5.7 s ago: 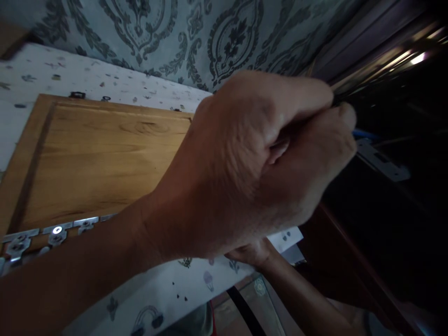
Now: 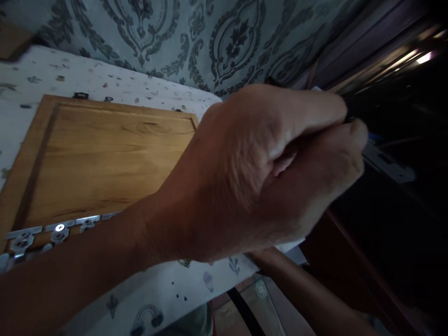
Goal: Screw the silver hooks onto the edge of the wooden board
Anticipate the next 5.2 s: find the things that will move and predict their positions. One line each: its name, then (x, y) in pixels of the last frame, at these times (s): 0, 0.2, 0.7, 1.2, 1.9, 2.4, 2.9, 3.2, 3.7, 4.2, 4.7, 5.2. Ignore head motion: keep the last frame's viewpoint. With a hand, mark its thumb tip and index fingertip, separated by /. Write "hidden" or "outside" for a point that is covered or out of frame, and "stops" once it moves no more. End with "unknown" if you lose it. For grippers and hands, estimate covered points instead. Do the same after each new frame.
yellow and black screwdriver: hidden hidden hidden hidden hidden hidden (221, 156) (224, 168) (232, 167) (233, 166) (233, 167) (262, 171)

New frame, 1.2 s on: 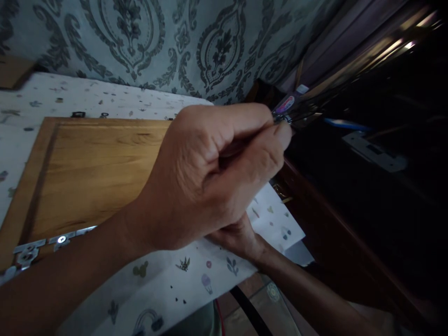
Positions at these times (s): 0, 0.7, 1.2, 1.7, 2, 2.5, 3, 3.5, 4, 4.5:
yellow and black screwdriver: hidden hidden hidden (205, 161) (209, 172) (216, 170) (217, 170) (217, 170) (244, 172) (234, 176)
left hand: (290, 124)/(251, 190) (285, 122)/(253, 189) (299, 147)/(273, 208) (252, 146)/(266, 148) (194, 215)/(186, 187) (189, 220)/(191, 179) (188, 213)/(187, 182) (189, 211)/(188, 179) (191, 212)/(189, 160) (195, 212)/(181, 158)
right hand: (195, 225)/(192, 220) (202, 214)/(201, 216) unknown

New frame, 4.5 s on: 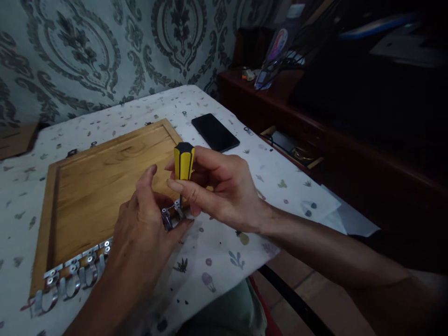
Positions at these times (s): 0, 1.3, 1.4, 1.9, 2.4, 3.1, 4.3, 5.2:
yellow and black screwdriver: (183, 172) (153, 182) (151, 182) (148, 183) (148, 178) (160, 175) (145, 179) (127, 188)
left hand: (184, 212)/(153, 164) (182, 214)/(168, 180) (183, 214)/(169, 183) (183, 213)/(167, 178) (186, 214)/(166, 173) (185, 215)/(162, 164) (187, 216)/(164, 173) (186, 216)/(176, 189)
right hand: (163, 189)/(177, 184) (143, 190)/(149, 176) (134, 195)/(158, 176) (131, 178)/(132, 160) (131, 168)/(130, 147) (149, 159)/(147, 141) (135, 181)/(140, 164) (101, 205)/(126, 176)

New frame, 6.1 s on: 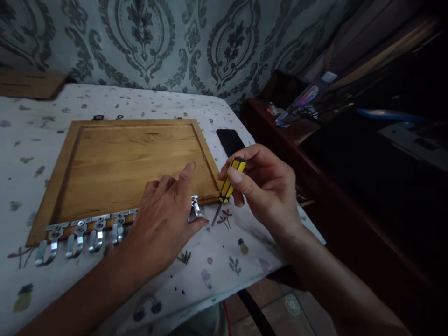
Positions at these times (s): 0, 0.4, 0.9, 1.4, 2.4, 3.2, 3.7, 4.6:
yellow and black screwdriver: (228, 187) (234, 182) (237, 171) (232, 172) (219, 173) (223, 171) (233, 168) (230, 168)
right hand: (224, 170)/(234, 165) (235, 164)/(241, 161) (240, 159)/(253, 156) (231, 165)/(249, 158) (202, 176)/(230, 166) (207, 174)/(219, 173) (218, 165)/(228, 164) (212, 169)/(221, 167)

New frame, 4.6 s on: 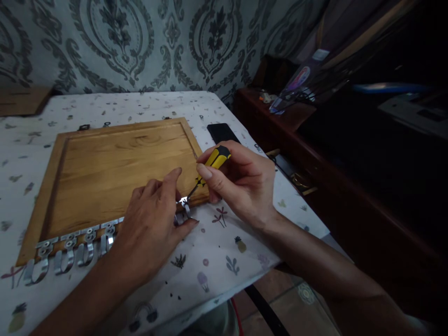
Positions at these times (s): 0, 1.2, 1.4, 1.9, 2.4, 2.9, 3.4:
yellow and black screwdriver: (211, 167) (227, 169) (219, 180) (239, 171) (210, 175) (191, 176) (193, 176)
right hand: (188, 170)/(200, 167) (213, 146)/(218, 170) (194, 169)/(207, 183) (239, 142)/(231, 162) (197, 173)/(197, 157) (198, 189)/(186, 181) (202, 209)/(189, 207)

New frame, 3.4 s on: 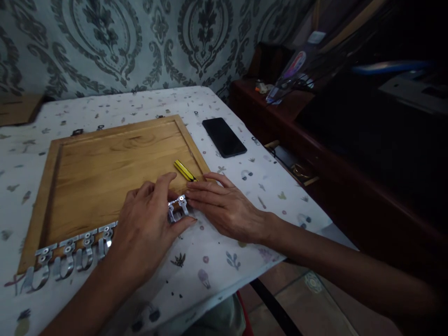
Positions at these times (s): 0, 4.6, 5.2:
left hand: (187, 214)/(177, 177) (185, 152)/(228, 150) (228, 143)/(252, 143)

